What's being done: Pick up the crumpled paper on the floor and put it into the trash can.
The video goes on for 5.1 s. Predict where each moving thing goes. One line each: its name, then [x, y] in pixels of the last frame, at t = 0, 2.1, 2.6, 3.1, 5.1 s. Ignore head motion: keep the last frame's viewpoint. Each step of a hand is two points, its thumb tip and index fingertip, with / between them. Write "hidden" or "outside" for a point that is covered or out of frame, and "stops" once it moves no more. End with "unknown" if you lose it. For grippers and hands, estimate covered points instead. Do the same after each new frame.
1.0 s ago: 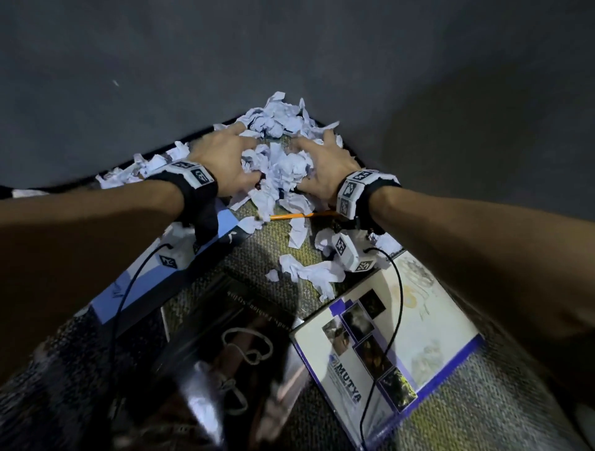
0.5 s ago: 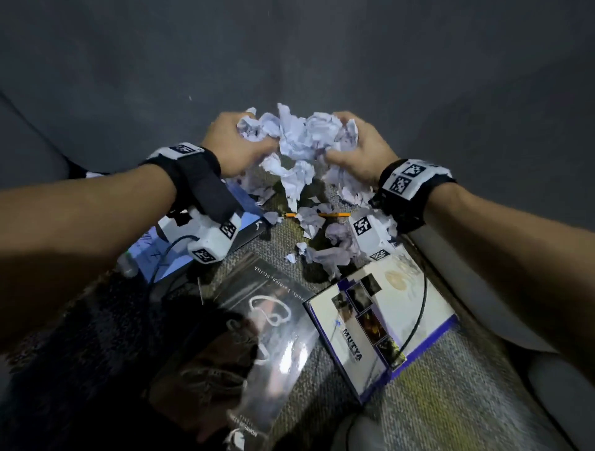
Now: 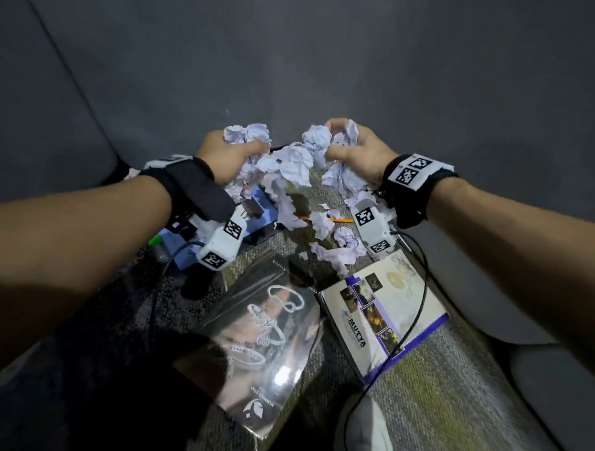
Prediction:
left hand: [267, 145]/[258, 147] outside outside outside outside

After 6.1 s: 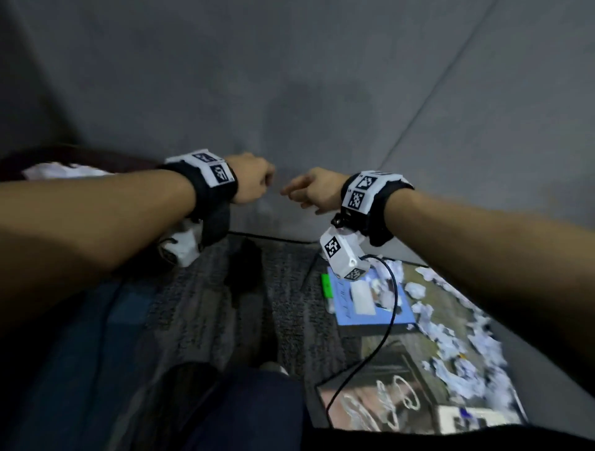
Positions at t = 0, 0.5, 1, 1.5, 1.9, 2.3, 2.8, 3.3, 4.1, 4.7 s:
wad of crumpled white paper: [332, 251] [341, 253] [336, 258] [367, 260] [379, 281] [380, 307] [378, 304] [386, 294] [400, 278] [430, 330]
handful of crumpled white paper: hidden [387, 267] [387, 267] [379, 268] [398, 274] [398, 306] [401, 308] [403, 287] [471, 300] [490, 360]
left hand: [261, 185]/[268, 186] [337, 268]/[346, 253] [339, 260]/[341, 248] [380, 281]/[375, 272] [385, 286]/[383, 278] [388, 314]/[382, 301] [381, 312]/[380, 300] [383, 284]/[380, 273] [405, 288]/[402, 287] [433, 334]/[437, 321]
right hand: [290, 194]/[280, 191] [421, 309]/[423, 290] [393, 269]/[400, 258] [378, 278]/[380, 264] [394, 280]/[395, 272] [392, 313]/[391, 289] [396, 315]/[397, 304] [407, 290]/[410, 281] [456, 304]/[463, 294] [487, 369]/[483, 344]

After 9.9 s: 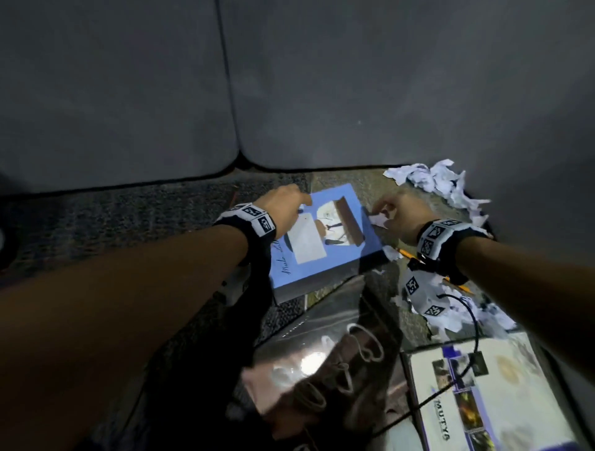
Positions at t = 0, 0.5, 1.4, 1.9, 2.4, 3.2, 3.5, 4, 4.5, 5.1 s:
small bunch of white paper scraps: hidden hidden [442, 316] [442, 316] [442, 316] [442, 316] [439, 307] [478, 292] [497, 312] [455, 313]
small wad of crumpled white paper: hidden hidden hidden hidden hidden hidden hidden [506, 306] [505, 292] [487, 288]
orange pencil: [411, 257] [411, 257] [411, 257] [426, 268] [494, 239] [468, 252] [459, 231] [452, 257] stops
left hand: [292, 209]/[308, 199] [315, 210]/[316, 212] [379, 240]/[360, 248] [377, 259]/[374, 257] [422, 285]/[414, 281] [427, 299]/[422, 280] [410, 300]/[409, 291] [463, 277]/[451, 263] [470, 322]/[476, 292] [434, 305]/[431, 286]
right hand: [382, 220]/[375, 214] [382, 226]/[372, 218] [434, 264]/[427, 254] [417, 276]/[422, 265] [484, 226]/[475, 225] [447, 238]/[455, 239] [431, 247]/[436, 240] [527, 279]/[533, 305] [509, 289]/[516, 281] [466, 296]/[488, 285]

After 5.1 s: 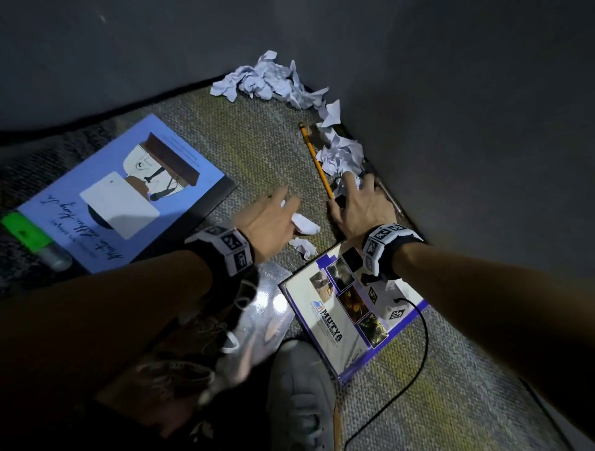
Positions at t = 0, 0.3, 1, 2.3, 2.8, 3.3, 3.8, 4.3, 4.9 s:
small bunch of white paper scraps: [305, 225] [304, 232] [275, 196] [269, 247] [214, 206] [60, 211] hidden hidden hidden
small wad of crumpled white paper: [346, 184] [341, 187] [348, 201] [305, 218] [310, 208] [208, 177] hidden hidden hidden
left hand: [296, 223]/[292, 205] [316, 241]/[297, 216] [264, 200]/[263, 197] [256, 251]/[249, 239] [234, 211]/[225, 217] [116, 202]/[88, 217] unknown
right hand: [330, 200]/[348, 181] [337, 201]/[345, 185] [349, 208]/[356, 187] [301, 218]/[306, 213] [302, 206]/[303, 200] [187, 169]/[182, 163] unknown

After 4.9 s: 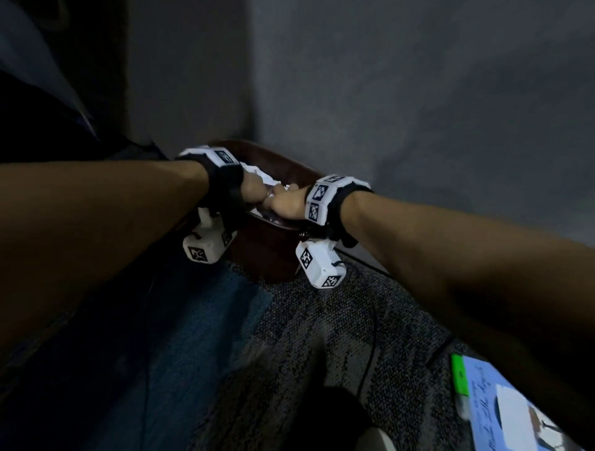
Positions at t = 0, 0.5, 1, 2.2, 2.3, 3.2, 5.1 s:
small bunch of white paper scraps: [260, 181] [268, 197] [268, 197] hidden hidden hidden hidden
small wad of crumpled white paper: [277, 192] [284, 207] [284, 207] hidden hidden hidden hidden
left hand: [199, 197]/[203, 179] [254, 208]/[245, 195] [253, 188]/[256, 183] outside outside outside unknown
right hand: [272, 204]/[277, 194] [286, 200]/[294, 183] [294, 203]/[298, 195] outside outside outside outside

